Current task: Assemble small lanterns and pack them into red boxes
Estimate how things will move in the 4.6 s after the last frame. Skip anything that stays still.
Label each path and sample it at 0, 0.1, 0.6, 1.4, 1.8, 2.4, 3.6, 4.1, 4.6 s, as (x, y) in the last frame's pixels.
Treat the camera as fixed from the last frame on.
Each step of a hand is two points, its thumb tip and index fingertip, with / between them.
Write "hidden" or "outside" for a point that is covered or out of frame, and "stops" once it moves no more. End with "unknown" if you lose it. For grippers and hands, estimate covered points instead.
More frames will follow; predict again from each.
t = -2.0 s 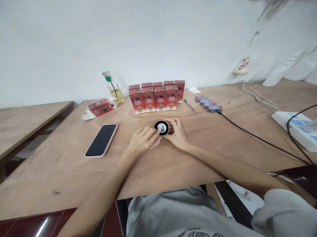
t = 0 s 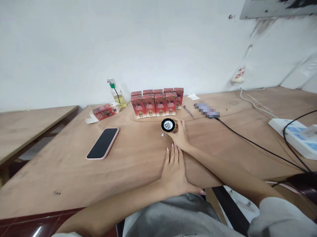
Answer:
small black and gold lantern: (169, 125) (171, 125) (184, 115) (165, 132) (165, 131) (165, 131) stops
white battery cover: (162, 134) (162, 134) (158, 133) (149, 129) (149, 127) (154, 130) (160, 134) (155, 134) (155, 130)
left hand: (208, 202)/(184, 150) (205, 212)/(195, 161) (185, 142)/(177, 136) (147, 130)/(149, 131) (148, 127)/(150, 129) (154, 132)/(154, 127) (156, 138)/(161, 136) (155, 138)/(156, 138) (155, 135)/(156, 133)
right hand: (165, 131)/(170, 119) (165, 130)/(171, 119) (177, 118)/(186, 110) (162, 137)/(165, 124) (161, 137)/(165, 125) (161, 138)/(163, 125) stops

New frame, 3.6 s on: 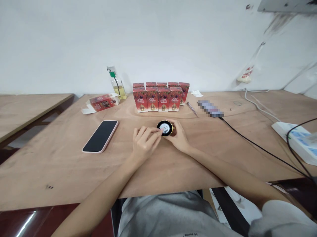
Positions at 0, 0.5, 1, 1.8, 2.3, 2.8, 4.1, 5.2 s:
small black and gold lantern: (166, 128) (167, 129) (166, 129) (164, 133) (163, 135) (163, 136) (164, 132) (166, 132)
white battery cover: (163, 130) (159, 130) (159, 125) (161, 134) (160, 137) (161, 138) (162, 133) (165, 133)
left hand: (159, 134)/(164, 132) (158, 134)/(159, 134) (158, 131)/(159, 128) (160, 132)/(161, 131) (162, 135)/(161, 132) (163, 137)/(163, 135) (161, 134)/(163, 125) (165, 136)/(164, 132)
right hand: (163, 134)/(165, 121) (163, 134)/(165, 121) (162, 135)/(165, 121) (161, 139)/(161, 125) (159, 141)/(158, 127) (159, 141)/(159, 127) (160, 139)/(161, 125) (160, 140)/(169, 116)

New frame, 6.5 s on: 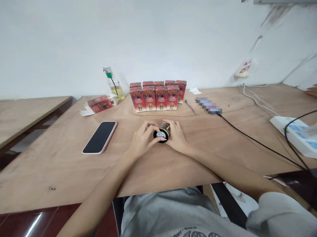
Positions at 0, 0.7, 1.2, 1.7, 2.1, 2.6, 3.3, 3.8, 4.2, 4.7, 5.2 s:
small black and gold lantern: (162, 133) (162, 134) (162, 134) (161, 135) (162, 136) (162, 136) (162, 137) (163, 137) (163, 136) (156, 128) (147, 124)
white battery cover: (160, 134) (160, 136) (160, 136) (161, 138) (162, 140) (162, 140) (161, 140) (162, 140) (161, 140) (154, 134) (147, 128)
left hand: (162, 138)/(159, 132) (161, 135)/(157, 133) (163, 136)/(158, 134) (164, 140)/(164, 131) (165, 142)/(166, 135) (166, 142)/(166, 134) (167, 144)/(166, 134) (167, 143)/(166, 134) (165, 142)/(165, 133) (158, 134)/(157, 125) (151, 126)/(148, 119)
right hand: (159, 138)/(162, 121) (159, 139)/(161, 122) (159, 139)/(161, 123) (160, 140)/(161, 125) (160, 138)/(160, 125) (159, 139)/(159, 125) (160, 141)/(158, 127) (160, 140)/(159, 127) (159, 140)/(158, 127) (157, 138)/(163, 115) (160, 135)/(160, 129)

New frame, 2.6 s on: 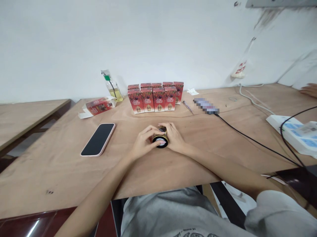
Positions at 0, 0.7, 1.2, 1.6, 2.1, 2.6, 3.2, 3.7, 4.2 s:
small black and gold lantern: (160, 137) (161, 138) (161, 138) (161, 137) (154, 129) (145, 125) (150, 127) stops
white battery cover: (160, 141) (160, 141) (160, 141) (160, 141) (152, 135) (145, 129) (151, 133) stops
left hand: (164, 143)/(164, 135) (165, 145)/(165, 135) (165, 144)/(164, 135) (163, 142)/(163, 134) (157, 135)/(155, 126) (149, 127)/(146, 120) (156, 132)/(153, 124) (157, 134)/(155, 125) (158, 134)/(155, 126)
right hand: (158, 140)/(158, 126) (159, 142)/(157, 128) (159, 141)/(157, 128) (157, 141)/(156, 128) (156, 139)/(162, 116) (159, 136)/(159, 130) (161, 133)/(163, 129) stops

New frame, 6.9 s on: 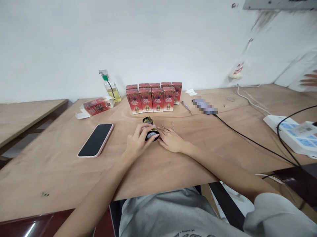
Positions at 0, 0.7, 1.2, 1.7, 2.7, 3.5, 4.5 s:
small black and gold lantern: (150, 129) (150, 129) (150, 129) (151, 129) (150, 129) (146, 127) (144, 124)
white battery cover: (152, 134) (152, 135) (152, 135) (152, 135) (152, 135) (146, 131) (142, 124)
left hand: (156, 134)/(154, 127) (157, 135)/(153, 127) (156, 135)/(154, 127) (157, 135)/(154, 127) (157, 135)/(154, 126) (151, 129)/(148, 122) (142, 123)/(140, 120)
right hand: (158, 139)/(154, 131) (158, 139)/(153, 131) (158, 139)/(154, 131) (158, 139)/(154, 132) (158, 139)/(154, 131) (162, 133)/(160, 128) (159, 136)/(157, 132)

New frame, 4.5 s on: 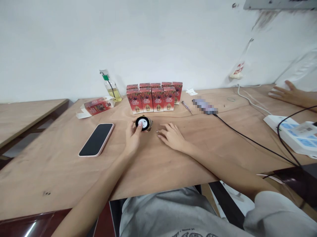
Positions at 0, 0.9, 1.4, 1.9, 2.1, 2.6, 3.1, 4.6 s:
small black and gold lantern: (144, 124) (148, 126) (150, 128) stops
white battery cover: (143, 123) (149, 128) (153, 130) stops
right hand: (159, 136)/(158, 132) (152, 184)/(148, 185) (155, 133)/(159, 129) (156, 133)/(162, 130) (155, 133)/(162, 130) (155, 133)/(162, 130) (156, 133)/(156, 132) (154, 134)/(158, 126)

